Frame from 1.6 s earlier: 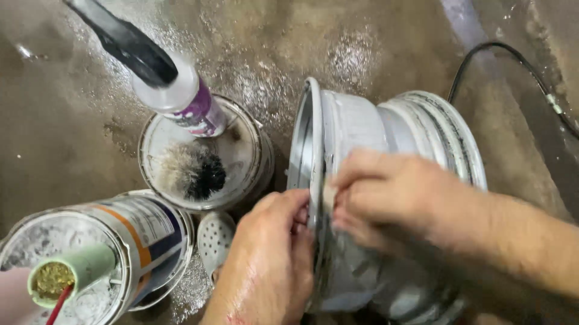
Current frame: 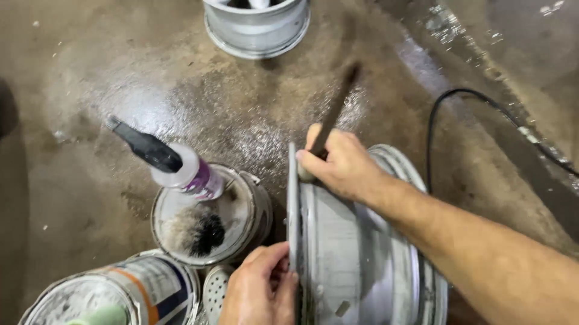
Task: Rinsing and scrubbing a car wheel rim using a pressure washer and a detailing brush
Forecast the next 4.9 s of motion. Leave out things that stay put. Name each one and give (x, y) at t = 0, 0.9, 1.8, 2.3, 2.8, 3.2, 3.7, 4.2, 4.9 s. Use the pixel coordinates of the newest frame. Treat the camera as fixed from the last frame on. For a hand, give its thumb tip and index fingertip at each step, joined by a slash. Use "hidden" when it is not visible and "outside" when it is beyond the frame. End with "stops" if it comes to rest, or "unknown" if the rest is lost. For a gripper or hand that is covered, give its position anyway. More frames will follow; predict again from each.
silver wheel rim: (362, 244) (354, 256) (348, 256) (347, 261) (342, 260) (342, 263) (344, 263) (349, 262) (351, 267)
long-handled detailing brush: (326, 131) (336, 138) (358, 257) (357, 161) (367, 276) (359, 239) (367, 253) (359, 207) (355, 187)
left hand: (293, 273)/(301, 243) (303, 269)/(310, 274) (300, 266)/(309, 276) (300, 285)/(309, 293) (301, 299)/(311, 292) (296, 294)/(309, 289) (296, 294)/(310, 290) (298, 296)/(310, 291) (299, 309)/(312, 302)
right hand: (304, 154)/(319, 163) (311, 159)/(323, 173) (309, 241)/(326, 263) (316, 173)/(320, 186) (322, 271)/(330, 276) (317, 241)/(328, 247) (307, 242)/(320, 259) (310, 223)/(320, 235) (309, 216)/(319, 233)

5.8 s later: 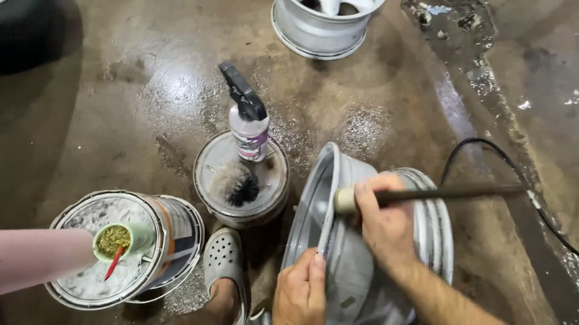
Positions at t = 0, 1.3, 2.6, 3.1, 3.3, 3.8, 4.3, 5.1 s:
silver wheel rim: (364, 242) (369, 238) (373, 232) (371, 239) (373, 234) (369, 240) (367, 244) (366, 244)
long-handled detailing brush: (412, 195) (411, 251) (397, 255) (400, 201) (391, 256) (400, 203) (397, 154) (397, 160)
left hand: (319, 260)/(325, 264) (290, 216)/(330, 244) (311, 228)/(319, 257) (313, 229)/(317, 261) (311, 231)/(319, 261) (312, 237)/(317, 264) (312, 240)/(311, 273) (313, 237)/(312, 268)
right hand: (358, 187)/(362, 199) (356, 233)/(361, 230) (357, 227)/(353, 232) (365, 187)/(362, 191) (359, 238)/(356, 245) (363, 194)/(358, 200) (363, 148)/(353, 163) (362, 153)/(352, 166)

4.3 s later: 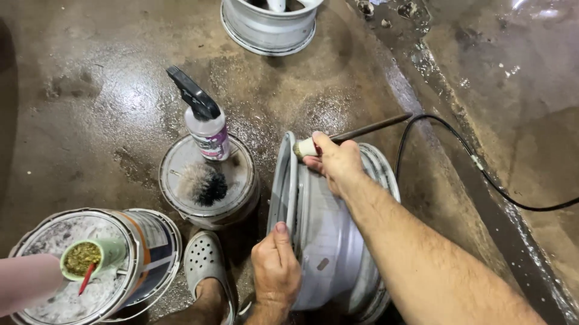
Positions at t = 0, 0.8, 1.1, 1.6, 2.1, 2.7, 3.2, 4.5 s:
silver wheel rim: (330, 221) (328, 221) (332, 219) (334, 225) (332, 225) (330, 226) (322, 232) (328, 228)
long-handled detailing brush: (346, 136) (346, 141) (352, 240) (360, 275) (367, 310) (323, 243) (319, 178) (319, 171)
left hand: (280, 226)/(283, 256) (280, 223)/(284, 252) (280, 222)/(289, 245) (279, 221)/(286, 249) (280, 225)/(285, 252) (280, 229)/(289, 251) (283, 233)/(289, 256) (285, 223)/(290, 250)
right hand: (315, 135)/(309, 150) (314, 139)/(308, 152) (319, 234)/(321, 241) unknown

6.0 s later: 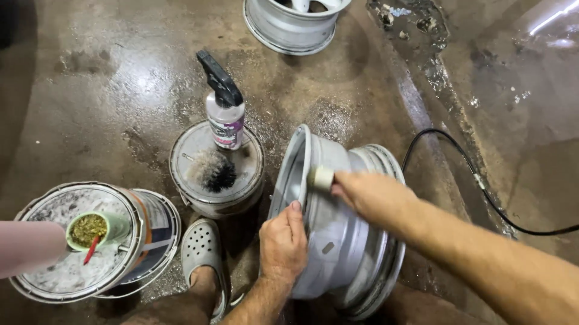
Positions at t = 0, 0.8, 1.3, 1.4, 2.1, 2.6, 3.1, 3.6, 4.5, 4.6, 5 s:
silver wheel rim: (337, 221) (336, 223) (338, 219) (340, 220) (340, 212) (337, 217) (337, 219) (337, 220) (339, 211) (342, 208) (340, 216)
long-handled detailing brush: (329, 181) (326, 177) (326, 200) (329, 172) (324, 216) (330, 175) (327, 144) (327, 175) (327, 140) (326, 133) (321, 194)
left hand: (294, 204)/(296, 231) (289, 218)/(293, 239) (291, 217)/(293, 243) (292, 213)/(292, 241) (293, 208)/(297, 233) (293, 210)/(293, 238) (291, 216)/(293, 239) (291, 214)/(291, 241) (296, 203)/(298, 224) (295, 206)/(297, 228) (289, 212)/(294, 229)
right hand: (333, 192)/(343, 189) (329, 190)/(340, 184) (332, 213)/(345, 210) (331, 183)/(345, 177) (328, 231)/(343, 223) (331, 188)/(344, 187) (327, 152)/(340, 154) (328, 186)/(343, 184) (328, 148)/(338, 148) (326, 139)/(336, 144) (342, 207)/(339, 203)

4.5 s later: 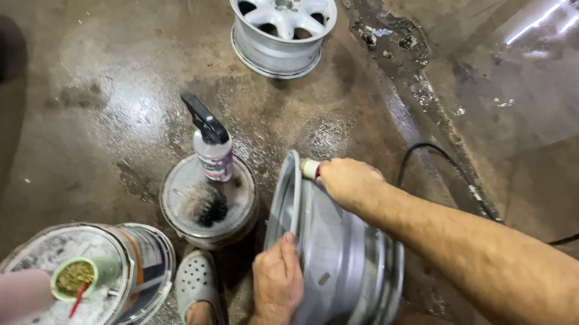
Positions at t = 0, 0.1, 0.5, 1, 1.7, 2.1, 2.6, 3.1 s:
silver wheel rim: (333, 244) (336, 240) (334, 248) (337, 248) (335, 240) (339, 233) (340, 229) (342, 235)
long-handled detailing brush: (317, 171) (315, 164) (313, 226) (360, 263) (391, 241) (372, 242) (359, 233) (338, 237)
left hand: (289, 237)/(292, 259) (287, 241)/(291, 263) (282, 247)/(289, 263) (274, 262)/(284, 269) (285, 243)/(274, 269) (288, 246)/(272, 257) (291, 226)/(276, 235) (292, 257)/(278, 246)
right hand: (318, 179)/(328, 178) (316, 170)/(326, 174) (335, 240)/(333, 235) (347, 276)/(355, 263) (392, 247)/(376, 236) (371, 252)/(366, 242) (359, 239)/(351, 232) (338, 246)/(334, 238)

